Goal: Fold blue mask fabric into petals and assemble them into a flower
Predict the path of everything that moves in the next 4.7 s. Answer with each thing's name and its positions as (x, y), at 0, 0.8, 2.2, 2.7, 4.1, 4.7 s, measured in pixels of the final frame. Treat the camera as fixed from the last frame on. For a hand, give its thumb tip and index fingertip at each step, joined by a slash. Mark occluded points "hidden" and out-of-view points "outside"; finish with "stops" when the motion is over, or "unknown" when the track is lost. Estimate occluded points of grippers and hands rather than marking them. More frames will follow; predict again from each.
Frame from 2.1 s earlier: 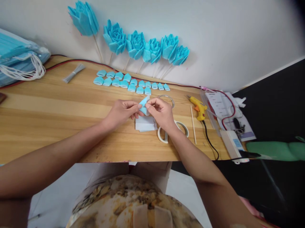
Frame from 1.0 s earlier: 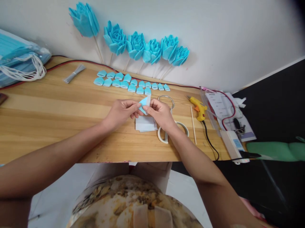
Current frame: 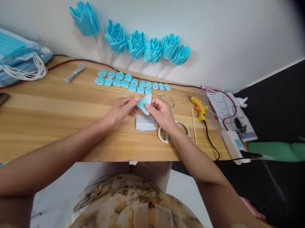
blue mask fabric petal: (145, 104) (146, 102) (146, 104) (144, 105) (141, 99) (141, 99)
left hand: (142, 98)/(139, 109) (142, 105)/(140, 108) (142, 101)/(138, 106) (141, 100)/(137, 107) (143, 101)/(137, 108) (141, 99)/(135, 106)
right hand: (144, 105)/(149, 109) (146, 103)/(151, 108) (145, 104)/(150, 109) (144, 106)/(147, 110) (144, 107)/(145, 107) (144, 112)/(139, 99)

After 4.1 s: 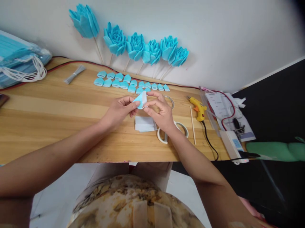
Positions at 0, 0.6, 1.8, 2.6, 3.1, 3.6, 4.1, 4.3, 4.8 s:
blue mask fabric petal: (141, 101) (140, 100) (141, 101) (141, 103) (144, 112) (142, 110) (143, 109) (143, 109) (139, 104)
left hand: (143, 103)/(137, 109) (140, 101)/(134, 107) (143, 104)/(137, 110) (143, 106)/(138, 114) (146, 113)/(140, 119) (145, 110)/(140, 116) (146, 108)/(141, 115) (146, 108)/(141, 115) (142, 104)/(138, 112)
right hand: (144, 108)/(144, 108) (143, 113)/(139, 101) (143, 107)/(146, 105) (145, 104)/(142, 100) (142, 109)/(142, 105) (146, 107)/(139, 107) (150, 106)/(138, 106) (149, 106)/(138, 106) (144, 108)/(141, 97)

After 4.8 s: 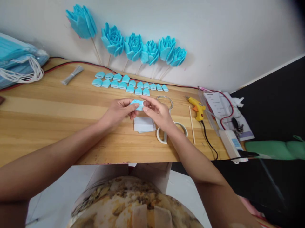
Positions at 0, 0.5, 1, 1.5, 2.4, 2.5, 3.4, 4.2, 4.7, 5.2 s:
right hand: (143, 108)/(139, 98) (144, 105)/(145, 105) (143, 106)/(146, 109) (149, 100)/(145, 104) (146, 102)/(145, 108) (147, 100)/(145, 106) (144, 104)/(144, 106) (144, 106)/(144, 109) (142, 106)/(145, 109) (144, 104)/(146, 108)

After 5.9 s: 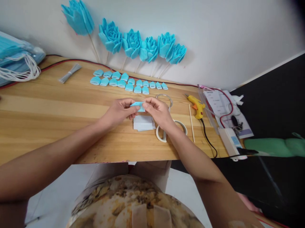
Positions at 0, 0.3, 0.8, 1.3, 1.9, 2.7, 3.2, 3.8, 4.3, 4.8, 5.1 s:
small piece of tape: hidden hidden hidden (164, 110) (150, 104) hidden hidden hidden hidden hidden hidden
right hand: (142, 104)/(143, 107) (156, 91)/(155, 98) (169, 109)/(167, 110) (165, 111)/(164, 112) (156, 106)/(151, 106) (146, 106)/(140, 105) (145, 107)/(139, 106) (143, 107)/(138, 106) (145, 109)/(137, 103) (142, 110)/(139, 95) (143, 108)/(140, 95)

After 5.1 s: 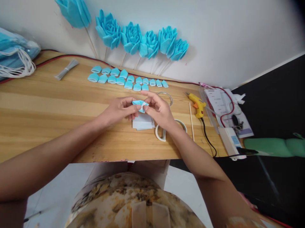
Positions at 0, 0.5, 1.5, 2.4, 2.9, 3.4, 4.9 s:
small piece of tape: hidden hidden hidden (161, 103) (162, 102) (151, 99) hidden
right hand: (142, 107)/(140, 93) (143, 106)/(140, 95) (160, 107)/(159, 106) (164, 102)/(163, 105) (163, 101)/(163, 103) (156, 98)/(153, 99) (147, 106)/(142, 106)

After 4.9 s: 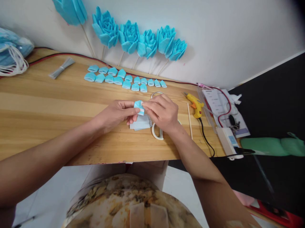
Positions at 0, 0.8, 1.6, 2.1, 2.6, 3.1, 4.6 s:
blue mask fabric petal: (139, 108) (140, 108) (140, 109) (142, 103) (161, 87) (152, 87) (158, 91)
left hand: (143, 111)/(137, 116) (142, 112)/(135, 119) (142, 112)/(133, 117) (139, 106)/(133, 112) (142, 108)/(140, 114) (142, 107)/(139, 115) (140, 108)/(138, 109)
right hand: (145, 106)/(140, 106) (144, 105)/(141, 93) (143, 105)/(140, 96) (149, 99)/(144, 91) (160, 88)/(158, 87) (152, 88)/(153, 82) (161, 131)/(168, 116)

